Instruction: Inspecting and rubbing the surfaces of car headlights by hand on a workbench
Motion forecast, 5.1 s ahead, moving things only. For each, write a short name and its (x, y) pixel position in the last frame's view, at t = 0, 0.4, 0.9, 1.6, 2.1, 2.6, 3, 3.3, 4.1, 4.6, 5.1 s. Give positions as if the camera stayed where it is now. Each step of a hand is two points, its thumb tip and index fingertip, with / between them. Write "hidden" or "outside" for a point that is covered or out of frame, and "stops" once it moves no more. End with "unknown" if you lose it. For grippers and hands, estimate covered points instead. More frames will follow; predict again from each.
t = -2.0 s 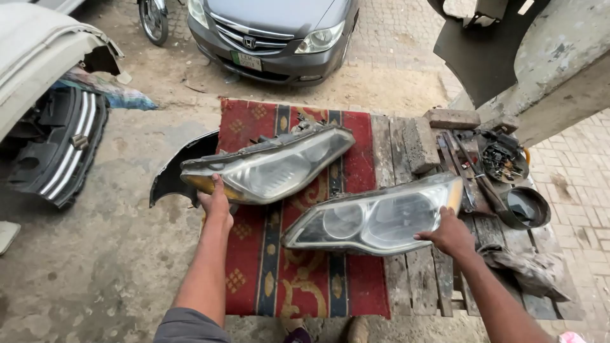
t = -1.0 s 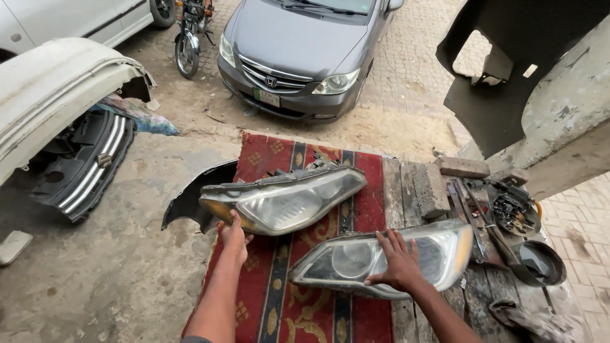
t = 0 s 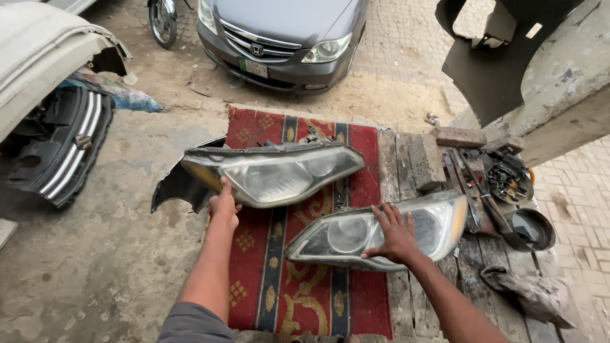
car headlight with bright orange corner: (379, 232) (381, 231) (379, 232) (379, 232) (378, 232) (379, 232) (379, 230) (381, 232) (386, 233) (390, 233) (392, 234)
left hand: (225, 175)/(224, 193) (223, 174)/(218, 198) (221, 172)/(220, 194) (222, 176)/(221, 196) (223, 175)/(221, 195) (222, 175)/(221, 194) (225, 178)/(221, 196) (276, 209)/(266, 210) (308, 258)/(291, 236) stops
right hand: (359, 259)/(371, 207) (360, 258)/(372, 207) (359, 258)/(372, 206) (358, 260)/(371, 207) (358, 259)/(371, 208) (359, 258)/(372, 207) (359, 258)/(372, 206) (361, 260)/(373, 207) (406, 256)/(431, 210) (412, 259)/(431, 212) (414, 260)/(439, 213)

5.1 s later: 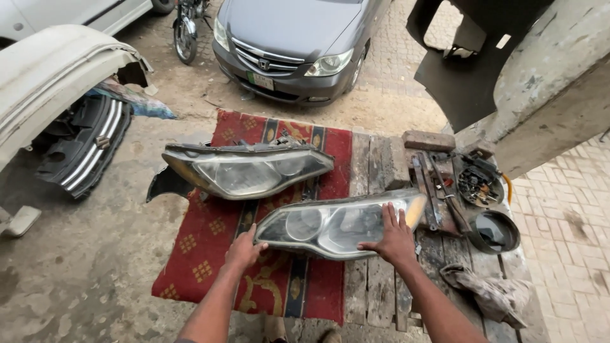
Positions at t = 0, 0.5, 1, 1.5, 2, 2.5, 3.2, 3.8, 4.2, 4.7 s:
left hand: (265, 243)/(254, 225) (265, 240)/(252, 224) (270, 242)/(253, 225) (271, 241)/(253, 224) (273, 227)/(256, 209) (275, 231)/(254, 216) (277, 243)/(258, 220) (275, 244)/(258, 219) stops

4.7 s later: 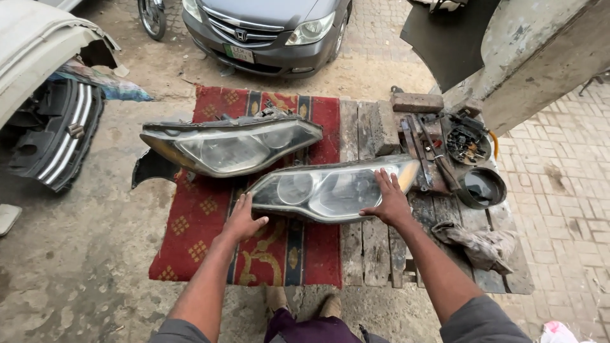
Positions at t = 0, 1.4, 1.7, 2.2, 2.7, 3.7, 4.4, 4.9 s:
left hand: (266, 218)/(248, 195) (339, 207)/(326, 182) (291, 193)/(267, 174) (325, 210)/(309, 185) (353, 220)/(344, 194) (301, 210)/(278, 190) (291, 194)/(267, 177) (311, 211)/(279, 184)
right hand: (359, 215)/(375, 172) (341, 209)/(368, 173) (342, 211)/(369, 174) (344, 221)/(368, 173) stops

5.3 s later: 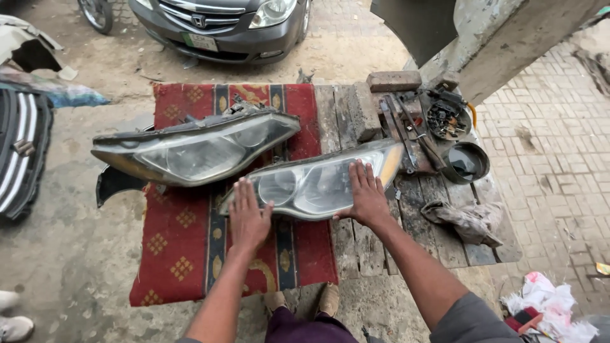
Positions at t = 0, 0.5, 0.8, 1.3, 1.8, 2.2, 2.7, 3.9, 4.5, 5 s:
left hand: (273, 201)/(249, 181) (270, 217)/(245, 181) (286, 206)/(263, 176) (273, 201)/(250, 178) (271, 213)/(246, 190) (291, 210)/(276, 184) (268, 204)/(249, 182) (289, 206)/(274, 182) (310, 222)/(303, 189) (296, 218)/(283, 186)

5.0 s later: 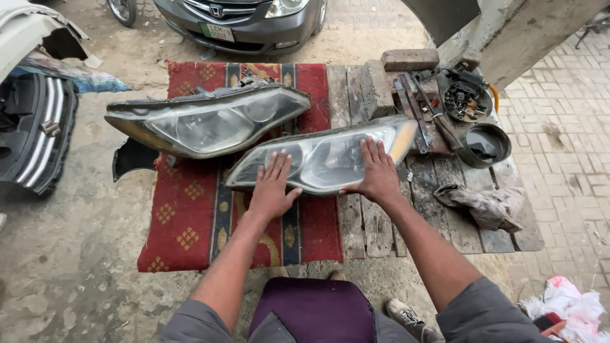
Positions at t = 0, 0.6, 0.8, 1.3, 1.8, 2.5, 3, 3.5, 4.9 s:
left hand: (302, 189)/(290, 157) (308, 187)/(283, 157) (338, 190)/(327, 159) (336, 197)/(317, 165) (309, 206)/(283, 174) (319, 209)/(305, 169) (306, 190)/(278, 151) (305, 186)/(279, 149) (321, 165)/(299, 142)
right hand: (339, 195)/(362, 143) (339, 194)/(362, 142) (339, 194)/(362, 142) (340, 193)/(363, 143) (340, 193)/(363, 144) (340, 193)/(363, 142) (341, 189)/(363, 140) (333, 173)/(345, 142) (354, 157)/(379, 125)

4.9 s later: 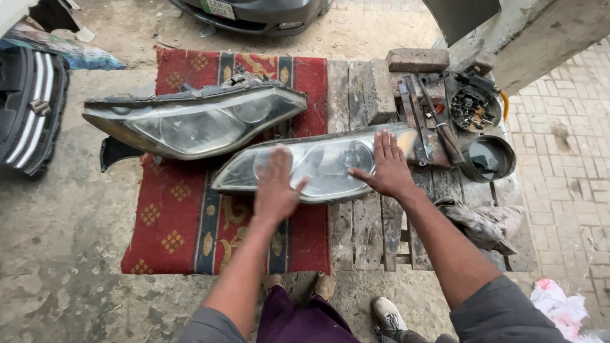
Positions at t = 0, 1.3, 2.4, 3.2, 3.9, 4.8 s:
left hand: (310, 180)/(289, 152) (263, 193)/(232, 172) (342, 186)/(337, 156) (310, 182)/(294, 152) (347, 187)/(343, 183) (342, 186)/(338, 187)
right hand: (346, 173)/(376, 137) (340, 192)/(377, 139) stops

